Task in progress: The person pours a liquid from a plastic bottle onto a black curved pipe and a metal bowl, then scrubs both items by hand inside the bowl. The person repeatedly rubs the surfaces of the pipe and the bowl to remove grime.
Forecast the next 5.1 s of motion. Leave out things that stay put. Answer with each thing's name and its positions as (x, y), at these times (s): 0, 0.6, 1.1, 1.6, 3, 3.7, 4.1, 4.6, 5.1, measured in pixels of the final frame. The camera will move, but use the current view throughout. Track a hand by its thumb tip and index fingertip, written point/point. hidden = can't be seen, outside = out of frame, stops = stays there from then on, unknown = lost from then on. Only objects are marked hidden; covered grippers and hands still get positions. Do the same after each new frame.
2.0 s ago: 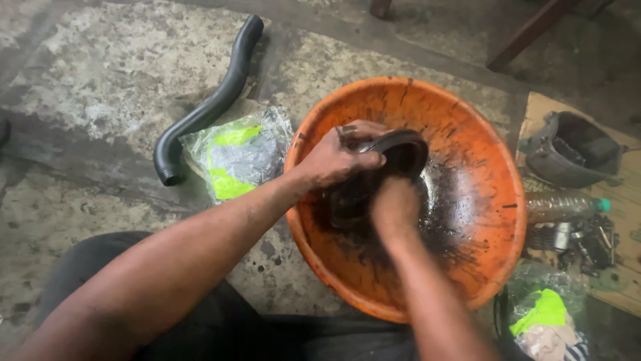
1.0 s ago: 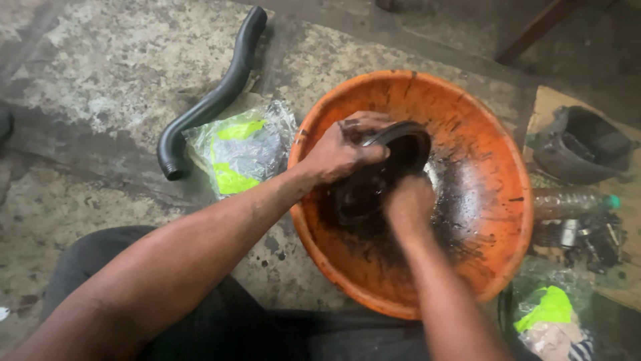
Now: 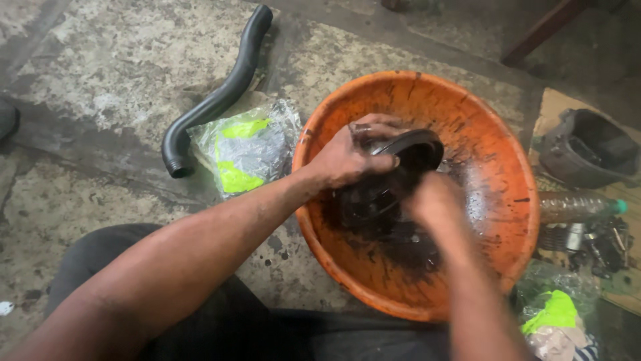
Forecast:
small oily black scrubbing rag: hidden (399, 225) (406, 216) (424, 212) (427, 218) hidden hidden hidden (372, 217)
left hand: (393, 164)/(400, 139) (390, 159)/(397, 134) (387, 156)/(393, 130) (387, 156)/(393, 129) (402, 178)/(413, 144) (399, 174)/(408, 140) (400, 178)/(408, 145) (400, 179)/(409, 145) (396, 173)/(404, 144)
right hand: (412, 193)/(422, 194) (395, 245)/(397, 231) (409, 226)/(402, 213) (423, 218)/(418, 210) (427, 226)/(428, 219) (396, 200)/(401, 192) (392, 198)/(398, 193) (389, 198)/(390, 190) (369, 213)/(369, 203)

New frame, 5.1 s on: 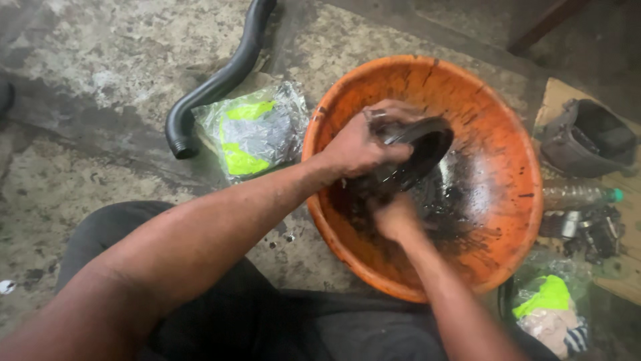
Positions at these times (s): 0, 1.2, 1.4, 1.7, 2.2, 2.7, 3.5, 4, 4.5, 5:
round black metal pulley: (403, 160) (408, 164) (409, 163) (405, 166) (408, 165) (404, 165) (385, 181) (399, 164) (390, 166) (393, 164)
left hand: (408, 157)/(417, 128) (413, 161)/(421, 132) (414, 164)/(420, 134) (411, 163)/(421, 133) (412, 164)/(420, 133) (421, 154)/(427, 121) (401, 163)/(418, 131) (403, 165)/(418, 131) (405, 160)/(415, 125) (424, 150)/(425, 122)
right hand: (375, 198)/(374, 189) (368, 193)/(365, 189) (401, 181)/(403, 178) (383, 188)/(383, 184) (393, 182)/(397, 183) (343, 205)/(356, 205) (370, 184)/(357, 181) (357, 194)/(358, 185) (379, 181)/(382, 180) (339, 209)/(343, 199)

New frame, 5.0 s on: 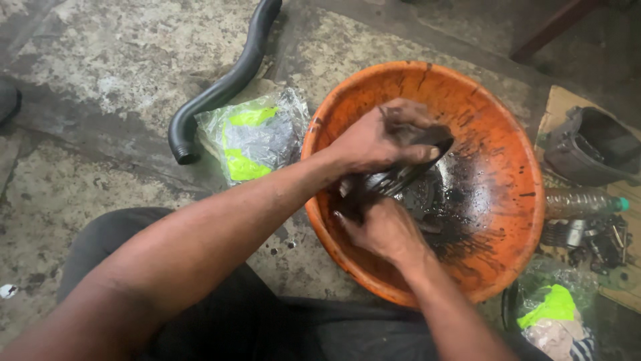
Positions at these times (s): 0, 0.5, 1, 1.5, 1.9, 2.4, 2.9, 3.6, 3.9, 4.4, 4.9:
round black metal pulley: (395, 170) (382, 182) (385, 182) (389, 181) (393, 176) (394, 172) (398, 173) (388, 161) (395, 167) (390, 159) (387, 158)
small oily black scrubbing rag: hidden hidden hidden hidden hidden hidden hidden (451, 208) (439, 179) (401, 202) (377, 207)
left hand: (426, 157)/(427, 128) (405, 157)/(416, 135) (404, 153)/(410, 133) (410, 161)/(418, 135) (408, 165)/(420, 135) (410, 161)/(419, 131) (415, 166)/(421, 135) (403, 151)/(406, 117) (399, 164)/(420, 133) (402, 149)/(410, 117) (407, 145)/(412, 112)
right hand: (340, 216)/(344, 205) (418, 161)/(389, 166) (377, 214)/(378, 212) (418, 173)/(421, 170) (397, 187)/(404, 180) (379, 189)/(384, 186) (398, 186)/(398, 183) (451, 213)/(453, 207) (435, 186)/(442, 153) (397, 207)/(406, 208) (385, 223)/(392, 217)

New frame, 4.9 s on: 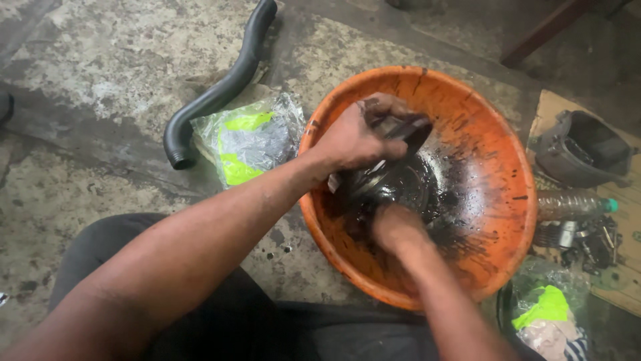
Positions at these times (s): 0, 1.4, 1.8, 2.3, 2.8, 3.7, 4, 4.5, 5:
round black metal pulley: (382, 163) (387, 164) (387, 165) (388, 164) (394, 170) (412, 173) (403, 172) (395, 172) (390, 159)
small oily black scrubbing rag: (373, 212) (409, 175) (446, 142) (453, 137) (475, 139) (476, 155) (431, 155) (452, 142) (407, 176)
left hand: (401, 151)/(405, 118) (397, 158)/(406, 127) (401, 157)/(410, 122) (405, 160)/(410, 124) (413, 185)/(429, 139) (408, 190)/(432, 147) (407, 191)/(431, 145) (414, 162)/(421, 121) (404, 128)/(407, 112)
right hand: (381, 227)/(387, 221) (404, 175)/(401, 172) (436, 151)/(438, 135) (443, 149)/(449, 132) (453, 143)/(462, 136) (451, 155)/(454, 145) (426, 170)/(426, 152) (428, 143)/(437, 136) (398, 172)/(415, 166)

